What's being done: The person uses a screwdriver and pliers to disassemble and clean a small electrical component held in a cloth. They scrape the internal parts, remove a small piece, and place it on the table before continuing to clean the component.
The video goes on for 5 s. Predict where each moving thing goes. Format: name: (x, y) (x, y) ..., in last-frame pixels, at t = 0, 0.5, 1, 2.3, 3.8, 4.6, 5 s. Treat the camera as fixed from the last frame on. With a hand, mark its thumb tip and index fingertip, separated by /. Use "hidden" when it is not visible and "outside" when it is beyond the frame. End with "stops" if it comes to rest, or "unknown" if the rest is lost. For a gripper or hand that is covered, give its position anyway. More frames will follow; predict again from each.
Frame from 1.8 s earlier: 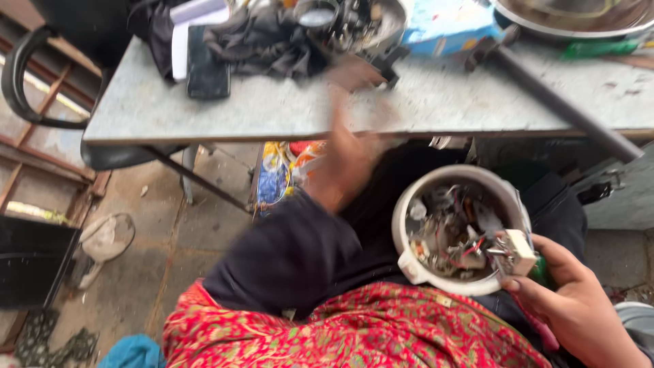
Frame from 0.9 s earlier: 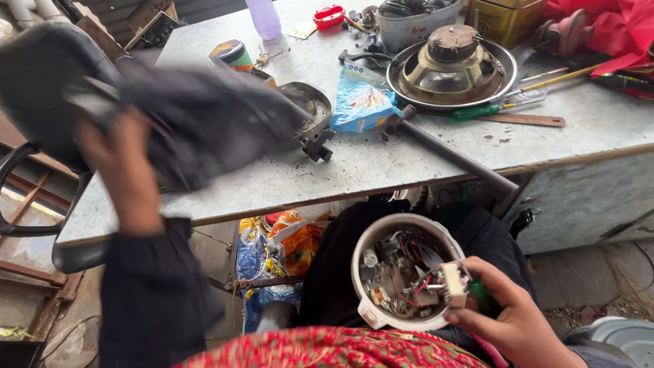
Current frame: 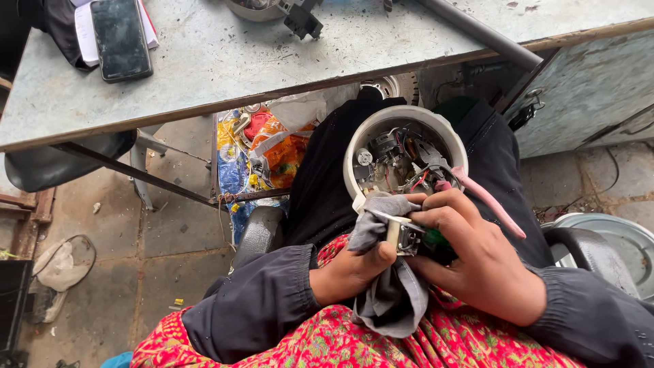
grey cloth: (388, 276) (353, 246) (355, 244) (362, 235) (352, 249) (360, 242) (364, 241)
small cream electrical switch: (403, 237) (364, 219) (373, 226) (375, 227) (367, 231) (376, 232) (375, 234)
small green screwdriver: (427, 235) (442, 270) (431, 278) (412, 249) (428, 257) (435, 259) (427, 259)
left hand: (382, 249)/(409, 200) (338, 200)/(384, 199) (351, 218)/(396, 208) (373, 218)/(381, 212) (357, 206)/(381, 213) (368, 230)/(381, 218) (375, 228)/(383, 223)
right hand: (412, 260)/(416, 218) (450, 293)/(412, 254) (447, 289)/(420, 267) (430, 279)/(404, 236) (444, 271)/(422, 256) (449, 263)/(412, 267) (438, 275)/(420, 259)

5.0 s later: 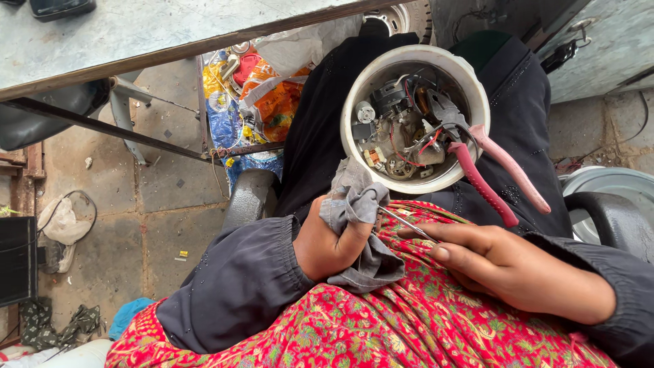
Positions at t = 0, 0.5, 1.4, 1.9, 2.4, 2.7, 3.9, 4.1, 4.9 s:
grey cloth: (360, 223) (356, 225) (364, 225) (347, 229) (317, 233) (317, 230) (303, 211) (317, 216) (322, 223)
small cream electrical switch: (372, 212) (371, 214) hidden hidden (321, 184) (320, 184) (316, 175) (328, 183) (338, 196)
small green screwdriver: (431, 239) (408, 223) (400, 220) (427, 224) (451, 115) outside outside stops
long green screwdriver with yellow band: hidden hidden hidden hidden outside outside (490, 55) (474, 102) (416, 233)
left hand: (373, 206)/(382, 199) (365, 199)/(378, 198) (379, 213)/(385, 210) (365, 200)/(379, 188) (334, 192)/(346, 182) (332, 188)/(343, 184) (278, 151)/(347, 162) (297, 163)/(349, 166) (323, 185)/(341, 170)
right hand: (442, 254)/(421, 234) (432, 257)/(406, 210) (439, 258)/(398, 201) (430, 254)/(413, 205) (503, 161)/(479, 115) outside unknown

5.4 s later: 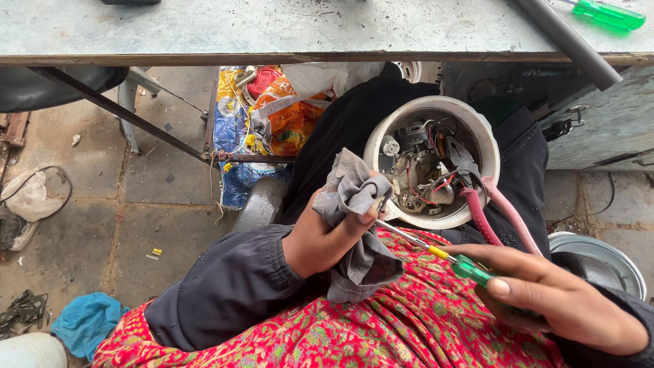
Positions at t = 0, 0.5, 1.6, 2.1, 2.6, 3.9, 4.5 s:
grey cloth: (358, 230) (366, 229) (370, 235) (369, 235) (371, 237) (364, 245) (361, 249)
long green screwdriver with yellow band: (453, 260) (445, 260) (434, 259) (427, 243) (419, 245) (450, 256) (442, 262)
left hand: (371, 212)/(384, 188) (374, 205)/(387, 199) (380, 210)/(390, 208) (376, 205)/(382, 211) (377, 206)/(386, 208) (375, 199)/(386, 196) (367, 197)/(386, 204)
right hand: (493, 284)/(457, 254) (464, 279)/(436, 250) (436, 267)/(410, 245) (433, 271)/(414, 229) (425, 269)/(407, 230) (459, 276)/(436, 251) (455, 276)/(424, 256)

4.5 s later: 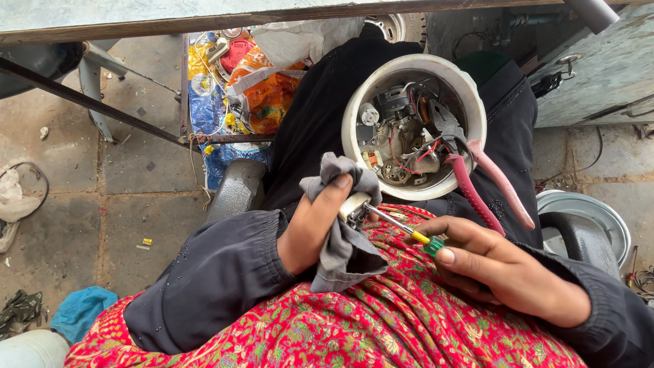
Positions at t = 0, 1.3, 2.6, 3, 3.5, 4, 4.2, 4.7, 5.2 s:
grey cloth: (343, 233) (352, 231) (358, 236) (355, 233) (346, 225) (356, 227) (354, 225) (351, 236) (394, 251)
small cream electrical switch: (355, 209) (366, 211) (374, 225) (370, 212) (359, 191) (363, 203) (359, 199) (355, 200) (405, 275)
long green screwdriver with yellow band: (427, 242) (412, 224) (436, 249) (404, 227) (445, 225) (410, 224) (410, 222) (435, 212) (470, 204)
left hand: (346, 177)/(367, 183) (365, 199)/(375, 193) (372, 213)/(386, 210) (365, 203)/(379, 204) (370, 201)/(374, 179) (391, 214)/(390, 199) (384, 212)/(383, 198) (383, 220)/(392, 194) (421, 309)/(420, 266)
right hand: (444, 254)/(411, 235) (432, 264)/(409, 215) (436, 263)/(409, 234) (428, 265)/(405, 224) (453, 252)/(437, 212) (422, 244)/(404, 224) (418, 244)/(403, 223) (442, 228)/(422, 208) (468, 215)/(453, 200)

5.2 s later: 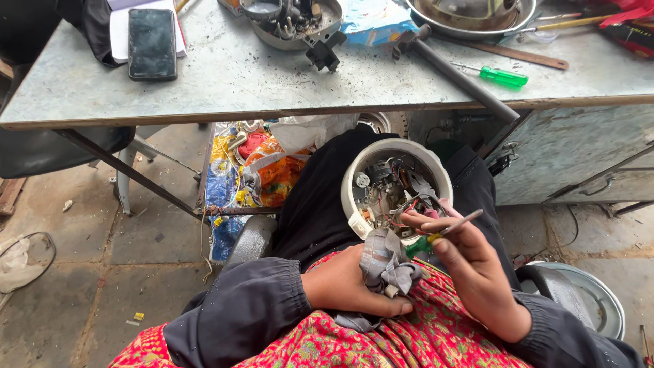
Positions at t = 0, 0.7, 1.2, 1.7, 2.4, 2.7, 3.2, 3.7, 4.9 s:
grey cloth: (382, 271) (379, 280) (382, 288) (389, 294) (384, 294) (384, 294) (382, 294) (380, 288) (338, 263)
small cream electrical switch: (391, 290) hidden hidden hidden hidden hidden hidden hidden (352, 247)
long green screwdriver with yellow band: (437, 236) (465, 266) (469, 262) (467, 268) (478, 272) (472, 270) (459, 271) (444, 257) (401, 286)
left hand: (404, 315)/(403, 285) (396, 323)/(398, 289) (395, 325)/(401, 301) (396, 333)/(401, 305) (392, 341)/(405, 303) (393, 339)/(407, 304) (392, 346)/(406, 305) (398, 330)/(402, 300) (333, 227)/(366, 236)
right hand: (437, 245)/(425, 233) (494, 277)/(477, 256) (513, 277)/(494, 251) (491, 280)/(478, 258) (510, 276)/(503, 262) (501, 274)/(495, 261) (481, 277)/(472, 263) (445, 277)/(438, 257) (424, 290)/(397, 288)

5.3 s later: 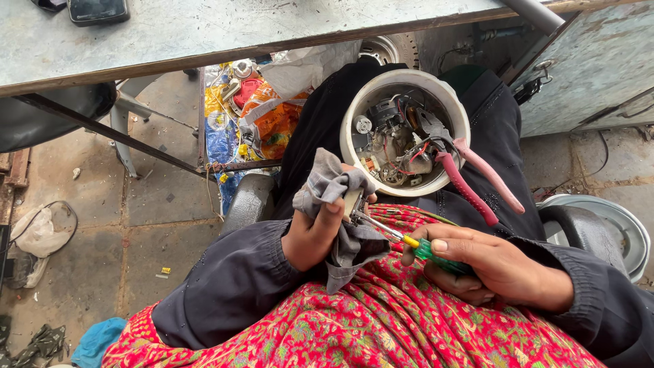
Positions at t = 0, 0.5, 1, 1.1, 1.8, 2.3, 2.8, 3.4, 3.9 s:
grey cloth: (342, 220) (344, 221) (348, 223) (349, 223) (362, 222) (373, 226) (383, 227) (377, 231) (380, 236)
small cream electrical switch: (354, 206) (357, 218) (359, 223) (360, 223) (378, 215) (391, 228) (397, 246) (391, 254) hidden
long green screwdriver with yellow band: (414, 242) (417, 250) (415, 250) (415, 250) (455, 199) (447, 208) (458, 208) (488, 226) (489, 231)
left hand: (337, 201)/(360, 181) (347, 200)/(366, 198) (354, 205)/(368, 205) (355, 206)/(368, 204) (399, 235)/(394, 200) (411, 248)/(413, 207) (416, 265)/(419, 224) (409, 267)/(410, 229) (405, 277)/(410, 239)
right hand: (440, 243)/(412, 252) (435, 252)/(401, 256) (427, 260)/(401, 242) (429, 263)/(403, 237) (454, 212)/(441, 192) (444, 222)/(426, 213) (469, 205)/(452, 203) (522, 238)/(495, 215) (527, 244)/(498, 222)

